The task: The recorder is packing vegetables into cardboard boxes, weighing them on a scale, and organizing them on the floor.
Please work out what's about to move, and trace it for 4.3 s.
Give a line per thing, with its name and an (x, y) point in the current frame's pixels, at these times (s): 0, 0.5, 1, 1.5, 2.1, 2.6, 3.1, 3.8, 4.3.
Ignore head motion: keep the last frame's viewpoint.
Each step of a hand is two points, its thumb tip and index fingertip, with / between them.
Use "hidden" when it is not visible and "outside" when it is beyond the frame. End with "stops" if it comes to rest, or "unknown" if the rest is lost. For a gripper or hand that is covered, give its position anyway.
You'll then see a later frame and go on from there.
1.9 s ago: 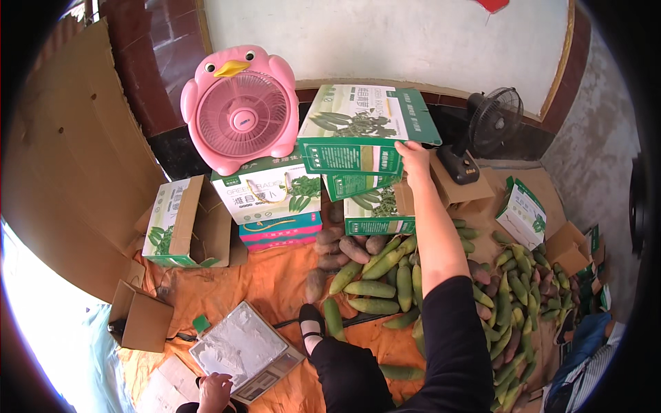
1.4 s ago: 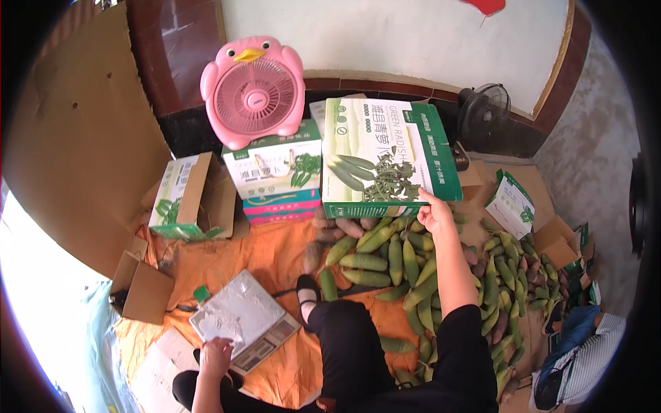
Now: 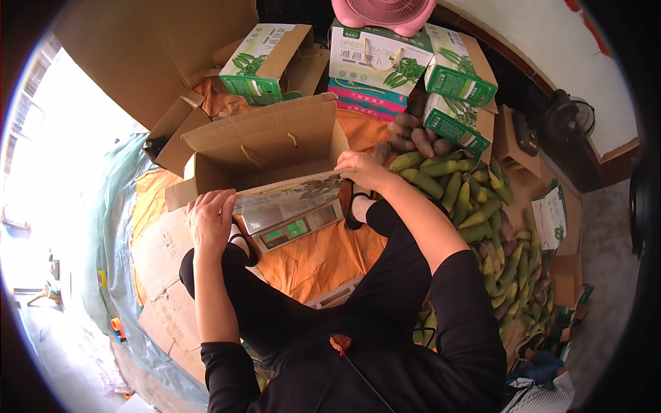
green and white radish carton with rope handles: (263, 165) (268, 174) (280, 167) (279, 164) (278, 168) (276, 167) (277, 168) (269, 171) (277, 154)
green radish: (418, 270) (418, 270) (418, 270) (418, 270) (418, 270) (417, 259) (434, 224) (265, 159) hidden
left hand: (232, 198)/(231, 192) (269, 238)/(254, 200) (266, 239)/(270, 190) (258, 236)/(266, 189) (252, 235)/(262, 190) (256, 236)/(264, 192) (270, 242)/(272, 192) (266, 243)/(273, 198) (260, 242)/(268, 195)
right hand: (344, 177)/(335, 173) (352, 167)/(339, 167) (398, 156)/(394, 149) (410, 272)/(412, 271) (426, 286)/(421, 291) (426, 269)/(417, 276) (435, 233)/(443, 230) (288, 176)/(272, 147) (284, 185)/(277, 177)

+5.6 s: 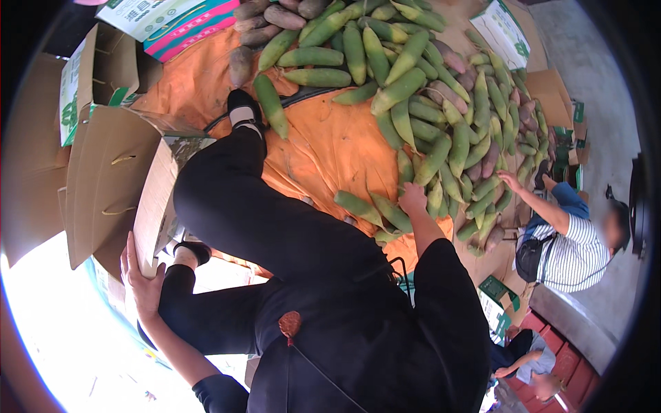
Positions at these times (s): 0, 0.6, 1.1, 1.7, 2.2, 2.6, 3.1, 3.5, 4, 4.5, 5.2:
green and white radish carton with rope handles: (129, 191) (123, 201) (124, 205) (122, 190) (126, 192) (128, 194) (121, 196) (121, 205) (118, 214) (123, 218) (122, 191)
green radish: hidden (419, 160) (230, 82) hidden hidden hidden hidden hidden hidden hidden hidden
green radish: hidden hidden hidden hidden hidden hidden hidden (426, 129) (370, 64) (129, 163) (157, 156)
right hand: (401, 193)/(406, 186) (415, 169)/(413, 177) (277, 33)/(278, 60) (116, 233)/(120, 227) (250, 81)/(249, 73) (391, 179)/(390, 176) (397, 181)/(399, 184) (418, 132)/(416, 140) (449, 35)/(441, 73) (36, 134)/(47, 165) (178, 79)/(179, 76)

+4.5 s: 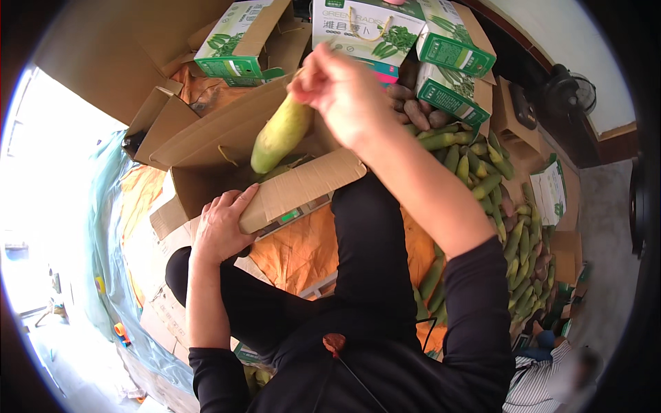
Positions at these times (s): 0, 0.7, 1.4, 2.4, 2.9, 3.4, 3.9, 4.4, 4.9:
green and white radish carton with rope handles: (253, 165) (268, 146) (259, 155) (259, 153) (254, 157) (264, 151) (264, 153) (263, 148) (258, 150)
green radish: (281, 132) (296, 144) stops
green radish: (415, 301) (415, 301) (406, 303) (435, 210) (294, 126) (256, 160) stops
green radish: (398, 283) (398, 283) (398, 283) (398, 283) (398, 283) (398, 283) (396, 283) (390, 277) (418, 197)
left hand: (253, 234)/(254, 185) (249, 228)/(254, 180) (238, 232)/(242, 183) (254, 232)/(254, 183) (256, 231)/(258, 181) (249, 230)/(250, 180) (242, 229)/(250, 180) (250, 231)/(250, 183) (254, 228)/(255, 185)
right hand: (324, 42)/(313, 71) (397, 124)/(389, 120) (402, 288)/(405, 286) (434, 218)/(444, 205) (300, 124)/(307, 103) (401, 157)/(399, 152) (389, 280)/(394, 273) (384, 289)/(395, 278) (412, 206)/(421, 186)

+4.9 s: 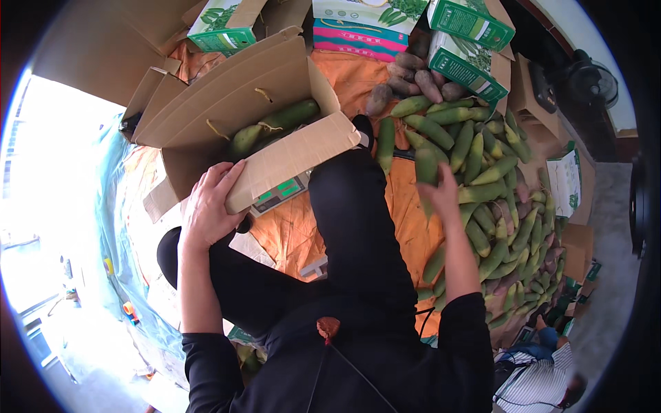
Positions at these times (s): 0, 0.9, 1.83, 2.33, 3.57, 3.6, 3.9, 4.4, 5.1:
green radish: (427, 176) hidden (237, 151) (237, 151) hidden hidden hidden hidden hidden
green radish: (386, 144) (386, 144) (386, 144) (390, 144) (276, 132) stops
left hand: (243, 208)/(242, 161) (240, 207)/(238, 166) (240, 214)/(239, 171) (238, 213)/(241, 167) (241, 205)/(242, 164) (240, 204)/(241, 163) (232, 208)/(236, 167) (229, 202)/(234, 164) unknown
right hand: (419, 185)/(430, 163) (201, 156)/(197, 130) (377, 178)/(380, 176) (392, 158)/(390, 160) (311, 92)/(307, 73) (322, 79)/(317, 63) (421, 170)/(421, 164) (427, 248)/(427, 246) (454, 236)/(453, 239)

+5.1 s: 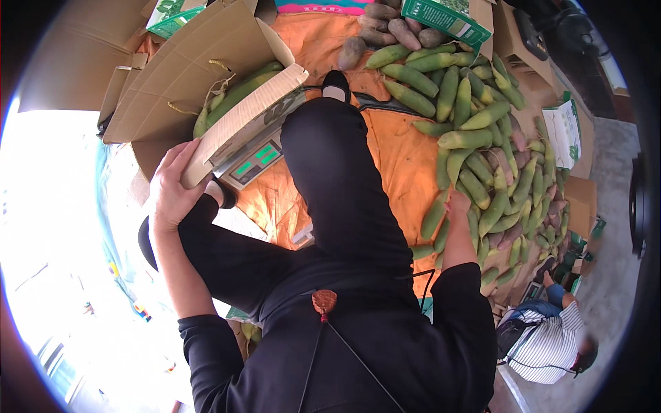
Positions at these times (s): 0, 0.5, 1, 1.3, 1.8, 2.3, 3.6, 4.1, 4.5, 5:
green and white radish carton with rope handles: (209, 98) (203, 98) (201, 109) (205, 103) (207, 98) (209, 105) (202, 100) (207, 95) (203, 100) (191, 113)
green radish: (455, 202) (471, 157) outside (184, 86) (196, 108) stops
green radish: hidden hidden hidden hidden hidden hidden hidden (452, 248) (444, 239) (465, 179)
right hand: (452, 188)/(451, 192) (493, 148)/(491, 150) outside (217, 10)/(226, 12) (435, 181)/(435, 184) (421, 230)/(419, 233) (457, 231)/(470, 229) (452, 239)/(453, 239) (443, 235)/(441, 239) (484, 182)/(478, 177)

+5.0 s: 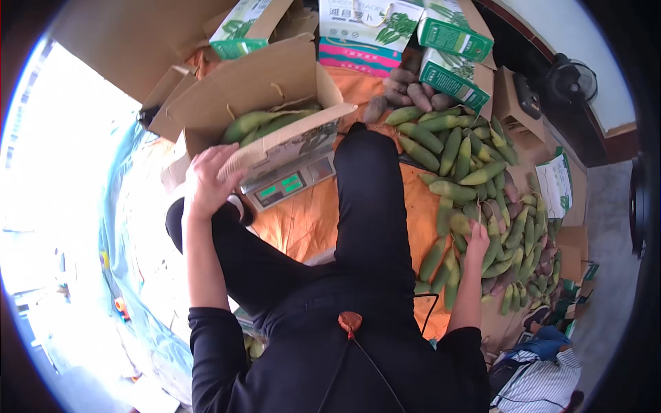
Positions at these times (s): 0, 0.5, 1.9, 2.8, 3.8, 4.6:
green and white radish carton with rope handles: (258, 119) (255, 127) (256, 126) (233, 113) (221, 343) (211, 345)
green radish: (461, 223) (418, 235) hidden hidden hidden hidden
open cardboard box of radishes: hidden hidden (220, 382) (220, 382) (220, 382) (233, 389)
left hand: (243, 172)/(235, 148) (235, 167)/(228, 149) (188, 177)/(190, 180) (187, 182)/(187, 180) (219, 381)/(218, 383) (269, 369)/(276, 378)
right hand: (477, 224)/(472, 221) (433, 227)/(427, 227) (331, 88)/(347, 92) (308, 49)/(315, 49) (224, 298)/(234, 295) (246, 320)/(234, 323)

